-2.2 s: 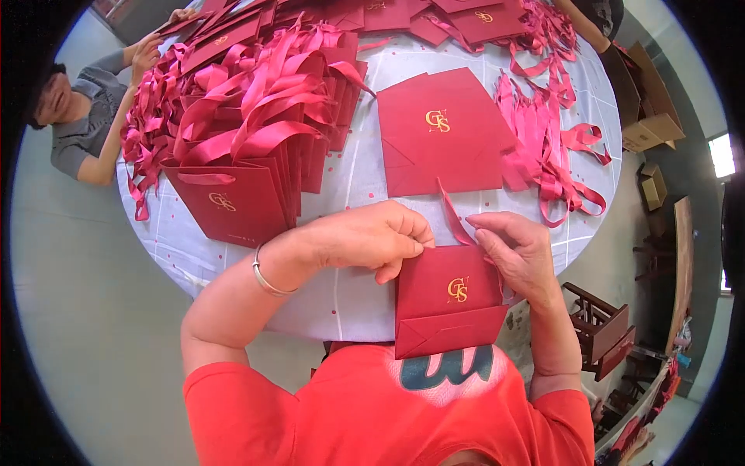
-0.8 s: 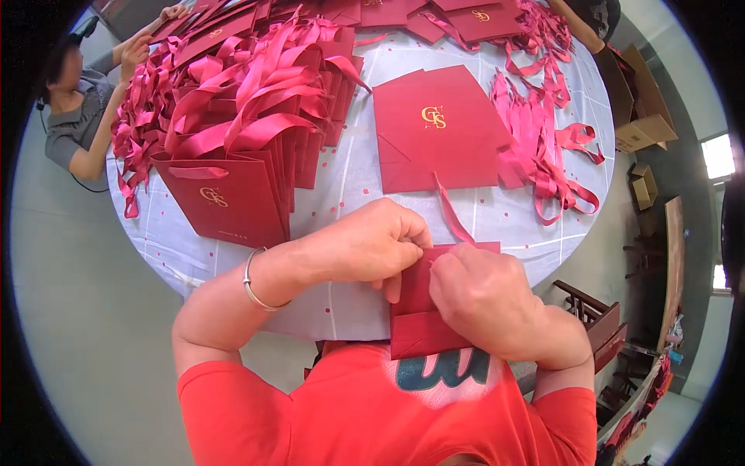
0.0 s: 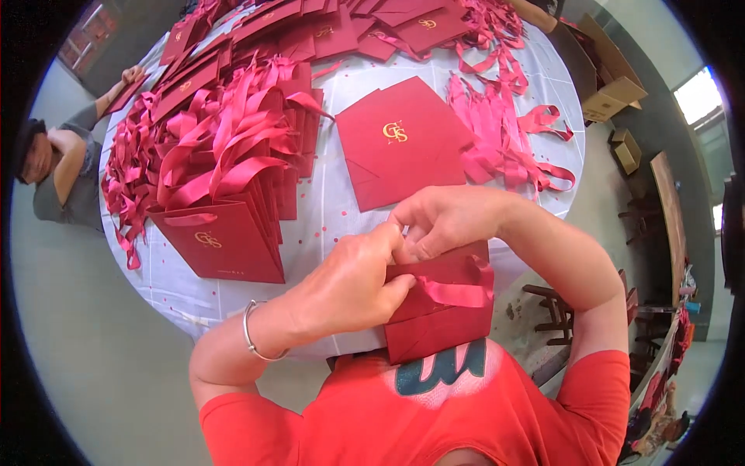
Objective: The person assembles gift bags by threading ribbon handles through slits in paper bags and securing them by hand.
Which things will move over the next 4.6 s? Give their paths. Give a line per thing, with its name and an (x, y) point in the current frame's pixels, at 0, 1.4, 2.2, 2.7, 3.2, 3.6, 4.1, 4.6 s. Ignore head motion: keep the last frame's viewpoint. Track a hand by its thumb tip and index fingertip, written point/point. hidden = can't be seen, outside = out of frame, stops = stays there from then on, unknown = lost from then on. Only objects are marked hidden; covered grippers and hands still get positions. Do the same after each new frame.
red paper gift bag with gold logo: (438, 303) (439, 308) (441, 308) (444, 307) (442, 306) (460, 281) (489, 193) (427, 269)
pink satin ribbon: (456, 294) (446, 275) (440, 275) (438, 266) (440, 265) (440, 234) (439, 207) (437, 179)
left hand: (406, 277)/(398, 259) (407, 279)/(402, 261) (408, 279)/(403, 263) (410, 279)/(408, 267) (411, 275)/(405, 264) (414, 253)/(408, 240) (387, 200)/(390, 196) (389, 237)/(380, 208)
right hand: (410, 263)/(395, 254) (427, 214)/(424, 202) (405, 196)/(418, 199) (418, 164)/(425, 172) (488, 177)/(483, 176) (516, 287)/(514, 268) (511, 256)/(518, 232) (470, 255)/(486, 234)

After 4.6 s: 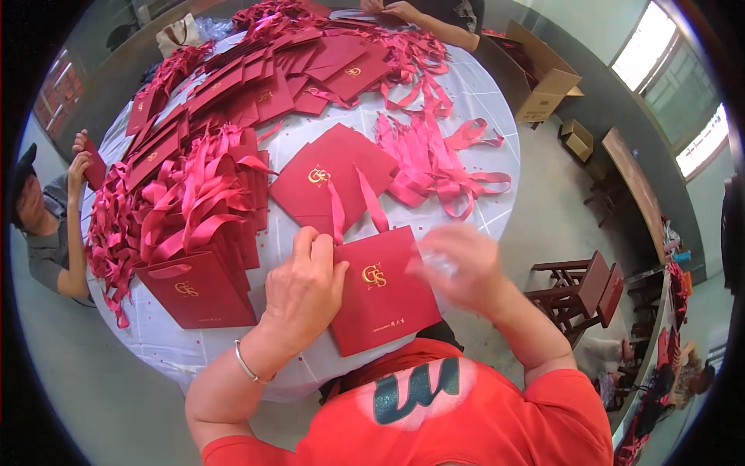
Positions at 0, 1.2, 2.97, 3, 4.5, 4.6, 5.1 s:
red paper gift bag with gold logo: (381, 290) (375, 295) (377, 294) (377, 294) (389, 325) stops
pink satin ribbon: (375, 210) (377, 210) (369, 212) (370, 213) (358, 235) stops
pink satin ribbon: hidden (400, 305) (461, 243) (462, 244) (428, 302) stops
left hand: (343, 268)/(329, 244) (385, 279)/(393, 283) (372, 253)/(366, 253) (373, 253)/(366, 253) (391, 282)/(383, 278) stops
right hand: (417, 270)/(426, 247) (380, 247)/(374, 244) (401, 257)/(404, 251) (401, 257)/(404, 251) (377, 200)/(386, 192) (374, 192)/(383, 186) (408, 177)/(405, 173)

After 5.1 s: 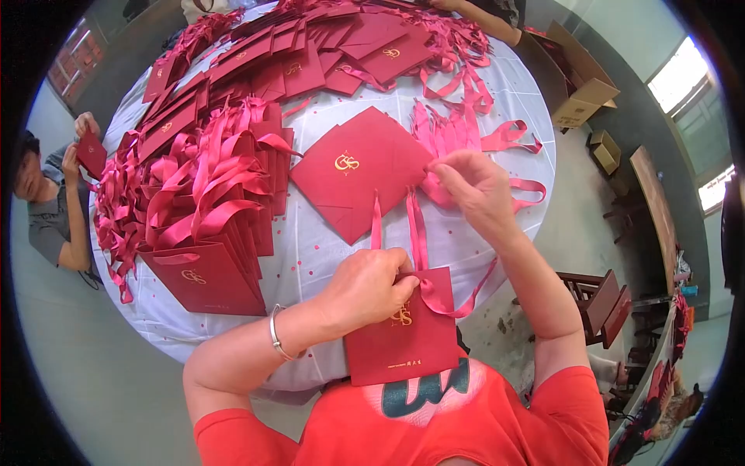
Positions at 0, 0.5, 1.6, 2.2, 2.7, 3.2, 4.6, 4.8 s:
red paper gift bag with gold logo: (402, 327) (401, 326) (403, 329) (413, 316) stops
pink satin ribbon: (441, 305) (447, 294) (412, 267) (424, 246) (421, 244) (421, 245) (423, 247) (419, 235)
left hand: (413, 281)/(401, 276) (411, 275)/(397, 271) (390, 273)/(402, 265) (372, 280)/(381, 278) (372, 281)/(378, 279) stops
right hand: (440, 174)/(437, 170) (497, 313)/(499, 298) (420, 278)/(416, 266) (432, 265)/(424, 246) (403, 293)/(403, 282) (402, 289)/(404, 283) (396, 290)/(399, 287) (390, 285)/(398, 276)

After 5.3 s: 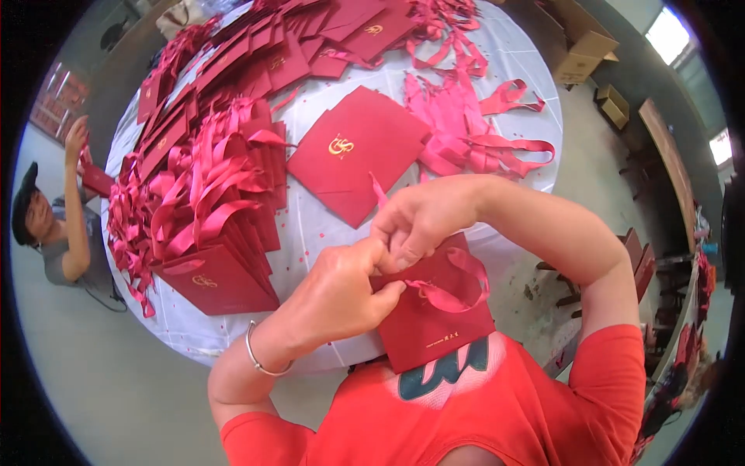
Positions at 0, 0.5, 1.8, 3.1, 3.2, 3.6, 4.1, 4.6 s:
red paper gift bag with gold logo: (433, 303) (435, 307) (377, 296) (201, 304) stops
red paper gift bag with gold logo: (352, 155) (352, 155) (352, 155) (352, 155) (352, 155) (354, 153) (371, 201) (386, 253)
pink satin ribbon: (380, 192) (371, 192) (344, 189) hidden hidden hidden hidden hidden
pink satin ribbon: (454, 301) (430, 302) (387, 221) (179, 298) stops
left hand: (397, 282)/(384, 272) (395, 292)/(380, 285) (382, 245)/(363, 229) (333, 285)/(322, 276) (353, 255)/(341, 242) (362, 222)/(336, 201) (352, 203)/(328, 169) (376, 236)/(369, 211)
right hand: (400, 270)/(384, 264) (384, 247)/(376, 233) (425, 237)/(438, 236) (362, 213)/(363, 141) (361, 214)/(366, 137) (378, 193)/(386, 114) (417, 201)/(414, 162) (452, 212)/(449, 192)

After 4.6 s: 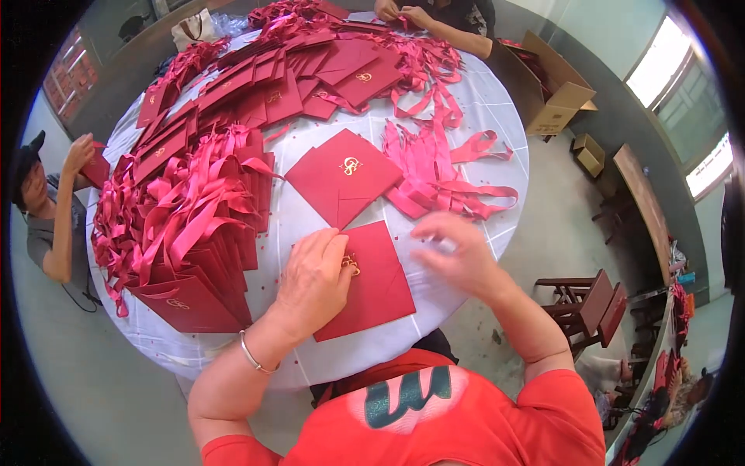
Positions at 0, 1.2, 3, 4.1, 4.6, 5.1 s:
red paper gift bag with gold logo: (356, 281) (361, 311) (368, 328) (371, 331) stops
left hand: (349, 266)/(345, 241) (359, 272)/(366, 269) (360, 284)/(372, 289) stops
right hand: (419, 249)/(418, 230) (394, 325)/(397, 314) (392, 298)/(393, 286) (394, 293)/(397, 284) (392, 288)/(393, 282) (388, 292)/(387, 286)

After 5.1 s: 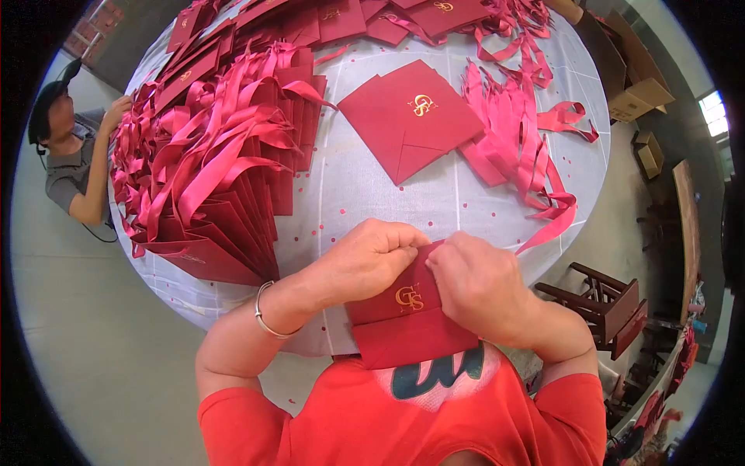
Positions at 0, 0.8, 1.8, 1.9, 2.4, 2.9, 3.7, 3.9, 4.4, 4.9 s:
red paper gift bag with gold logo: (412, 305) (418, 312) (415, 306) (411, 305) (420, 306) (421, 304) (418, 312) (425, 303) (432, 293) (423, 300)
pink satin ribbon: (545, 233) (505, 274) (483, 265) (481, 270) (496, 269) (460, 258) (455, 264) (460, 255) (469, 242) (443, 228)
left hand: (410, 252)/(427, 251) (419, 278)/(417, 260) (427, 253)/(414, 248) (425, 251)/(413, 245) (438, 252)/(428, 245) (436, 254)/(431, 246) (424, 260)/(434, 251) (407, 259)/(414, 255) (399, 253)/(418, 237) (394, 257)/(412, 248)
right hand: (441, 266)/(443, 261) (433, 262)/(419, 254) (532, 293)/(526, 257) (552, 318)/(547, 280) (616, 289)/(598, 277) (467, 254)/(459, 239) (463, 254)/(460, 243) (464, 248)/(461, 237) (473, 234)/(474, 226) (450, 251)/(449, 237)

